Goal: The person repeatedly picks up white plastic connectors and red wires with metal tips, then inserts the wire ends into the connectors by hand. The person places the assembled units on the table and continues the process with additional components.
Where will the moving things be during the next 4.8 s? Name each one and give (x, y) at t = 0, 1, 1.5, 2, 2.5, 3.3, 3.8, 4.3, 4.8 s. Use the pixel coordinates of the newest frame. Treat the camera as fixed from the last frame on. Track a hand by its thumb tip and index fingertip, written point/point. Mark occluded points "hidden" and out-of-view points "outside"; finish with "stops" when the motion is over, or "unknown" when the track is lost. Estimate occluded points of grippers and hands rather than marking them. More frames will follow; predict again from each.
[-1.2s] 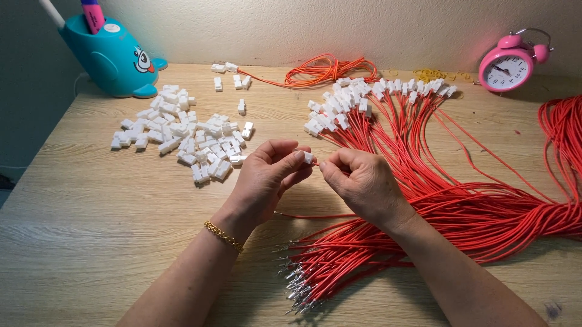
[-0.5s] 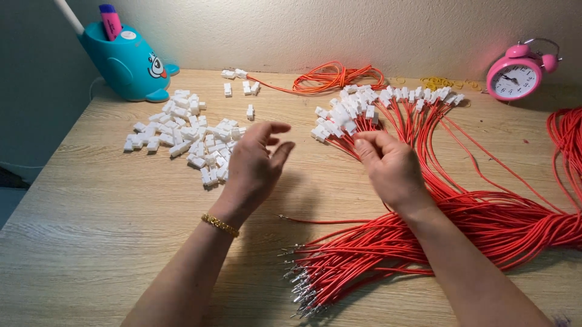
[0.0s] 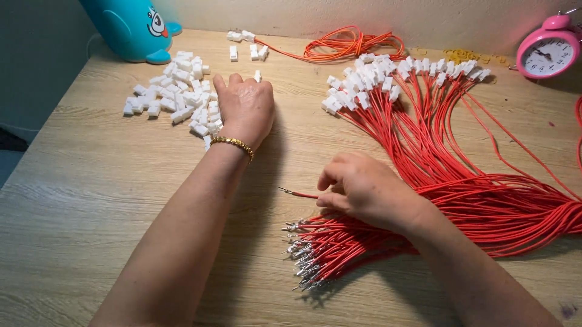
white plastic connector: hidden (301, 125) (307, 124) (315, 127) (317, 129) (329, 122) hidden hidden hidden
red wire with metal tip: (309, 196) (332, 134) (339, 131) (339, 135) (338, 139) (347, 128) hidden hidden hidden
white plastic connector: (252, 132) (252, 132) (252, 132) (252, 132) (252, 132) (252, 132) (274, 131) (298, 128) (295, 125)
red wire with metal tip: hidden hidden hidden hidden hidden hidden hidden (321, 215) (335, 152)
left hand: (262, 100)/(264, 99) (293, 113)/(291, 113) (298, 120)/(302, 112) (307, 122)/(306, 112) (312, 124)/(312, 114) (321, 127)/(317, 107) (257, 141)/(259, 132) (299, 132)/(301, 125) (293, 118)/(296, 110)
right hand: (322, 200)/(325, 191) (343, 139)/(343, 137) (351, 130)/(349, 140) (349, 133)/(347, 146) (348, 140)/(346, 150) (358, 132)/(352, 136) (357, 145)/(357, 133) (334, 214)/(344, 209) (348, 151)/(343, 155)

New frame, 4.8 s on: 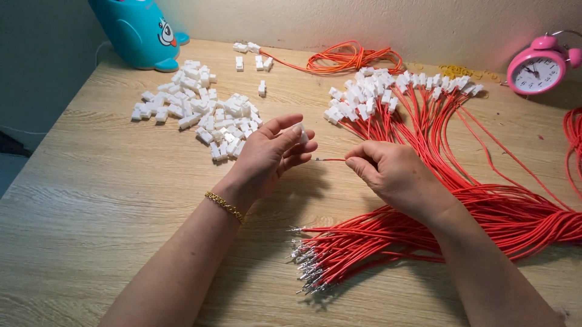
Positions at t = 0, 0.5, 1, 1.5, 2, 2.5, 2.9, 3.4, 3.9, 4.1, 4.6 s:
white plastic connector: (301, 134) (305, 137) (317, 144) (319, 145) (327, 149) (318, 151) (311, 153) (324, 139) hidden hidden hidden
red wire with metal tip: (338, 160) (350, 140) (349, 145) (347, 147) (342, 152) (338, 155) (335, 158) (345, 144) hidden hidden hidden
left hand: (298, 127)/(301, 119) (307, 139)/(307, 119) (315, 147)/(316, 135) (312, 145)/(319, 137) (320, 148)/(323, 140) (274, 122)/(277, 107) (252, 133)/(250, 120) (256, 131)/(254, 129) (265, 128)/(265, 129) (262, 129)/(265, 130) (260, 129)/(260, 118)
right hand: (351, 159)/(346, 162) (360, 143)/(355, 143) (359, 144)/(356, 140) (357, 148)/(355, 145) (348, 152)/(347, 149) (379, 135)/(380, 120) (339, 204)/(340, 204) (340, 175)/(346, 173) (365, 149)/(390, 122) (379, 142)/(388, 120) (373, 135)/(390, 113)

